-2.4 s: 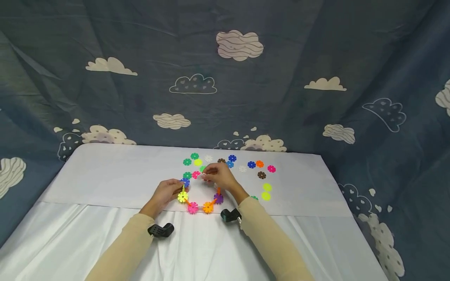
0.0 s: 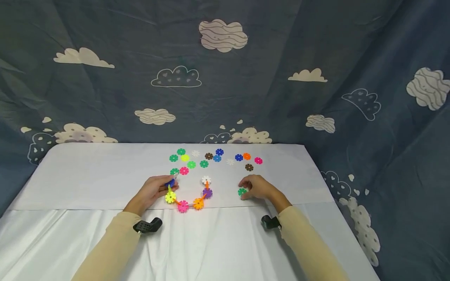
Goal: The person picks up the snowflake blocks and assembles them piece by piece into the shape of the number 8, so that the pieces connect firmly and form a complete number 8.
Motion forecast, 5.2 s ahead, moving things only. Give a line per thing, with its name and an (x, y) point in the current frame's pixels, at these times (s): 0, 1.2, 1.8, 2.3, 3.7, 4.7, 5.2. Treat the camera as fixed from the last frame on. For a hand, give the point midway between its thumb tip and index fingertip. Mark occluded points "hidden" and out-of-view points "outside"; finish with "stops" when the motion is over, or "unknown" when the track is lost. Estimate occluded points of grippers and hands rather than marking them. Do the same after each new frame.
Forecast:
green snowflake block: (243, 192) (179, 172) (177, 175) (177, 175) stops
yellow snowflake block: (256, 179) (256, 179) (256, 179) (256, 179) (216, 174) (181, 173) (180, 175)
right hand: (245, 191) (187, 167) (185, 170) (189, 169) (223, 173) (189, 171) (188, 174)

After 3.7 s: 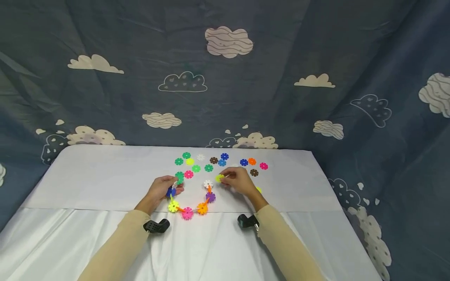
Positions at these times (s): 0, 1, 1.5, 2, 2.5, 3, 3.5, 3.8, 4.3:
yellow snowflake block: (220, 178) (186, 176) (184, 178) stops
yellow snowflake block: (258, 190) (258, 190) (258, 190) (258, 190) (258, 190) (255, 189) (209, 173) (190, 171) (186, 173)
right hand: (227, 177) (193, 175) (192, 177) (191, 177) (244, 178) (259, 189) (217, 170) (198, 169) (195, 171)

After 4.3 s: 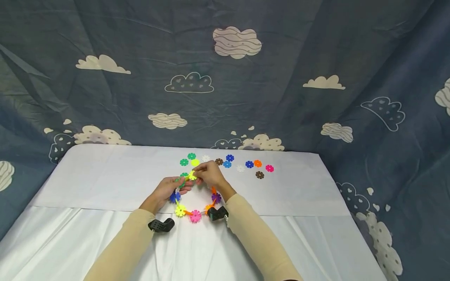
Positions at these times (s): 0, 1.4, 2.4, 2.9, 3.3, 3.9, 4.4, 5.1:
white snowflake block: (240, 169) (240, 169) (239, 170) (201, 179) (196, 179) (196, 180) (197, 180) (199, 182)
right hand: (200, 172) (205, 170) (245, 169) (208, 178) (205, 178) (203, 180) (213, 180) (213, 183)

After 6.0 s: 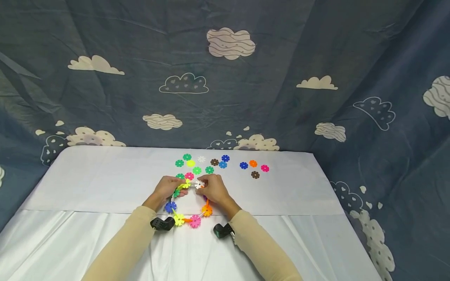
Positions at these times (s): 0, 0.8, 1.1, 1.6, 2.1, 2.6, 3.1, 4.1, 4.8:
multicolored snowflake block assembly: (191, 203) (194, 189) (192, 184) (179, 190) (177, 193) (175, 192) (177, 190) (175, 188) (170, 186)
green snowflake block: (176, 193) (191, 169) (195, 162) (182, 170) (178, 173) (179, 173) (182, 171) (181, 170) (176, 168)
yellow snowflake block: (181, 187) (198, 169) (195, 171) (190, 173) (186, 175) (186, 176) (189, 175) (188, 176) (182, 175)
yellow snowflake block: (186, 184) (206, 171) (209, 168) (196, 175) (193, 177) (193, 178) (196, 179) (194, 181) (188, 180)
white snowflake block: (193, 184) (211, 177) (212, 176) (204, 181) (196, 186) (196, 187) (196, 187) (192, 189) (190, 189)
green snowflake block: (210, 169) (210, 169) (210, 169) (210, 169) (210, 169) (211, 171) (198, 170) (194, 172) (195, 177)
left hand: (192, 181) (192, 161) (209, 184) (201, 176) (199, 177) (198, 178) (200, 179) (198, 179) (192, 179)
right hand: (203, 184) (220, 180) (221, 180) (209, 187) (218, 171) (216, 171) (205, 165) (201, 173) (206, 174)

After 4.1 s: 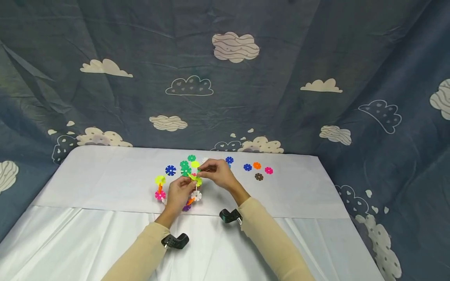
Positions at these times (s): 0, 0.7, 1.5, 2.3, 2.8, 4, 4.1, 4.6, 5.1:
green snowflake block: (198, 173) (199, 178) (196, 170) (194, 173) (192, 172) stops
pink snowflake block: (194, 175) (194, 175) (194, 175) (194, 175) (194, 175) (194, 175) (194, 175) (194, 177) (192, 166)
right hand: (205, 173) (210, 175) (203, 166) (201, 169) (198, 170) (205, 168) (204, 172) (200, 176) (199, 163)

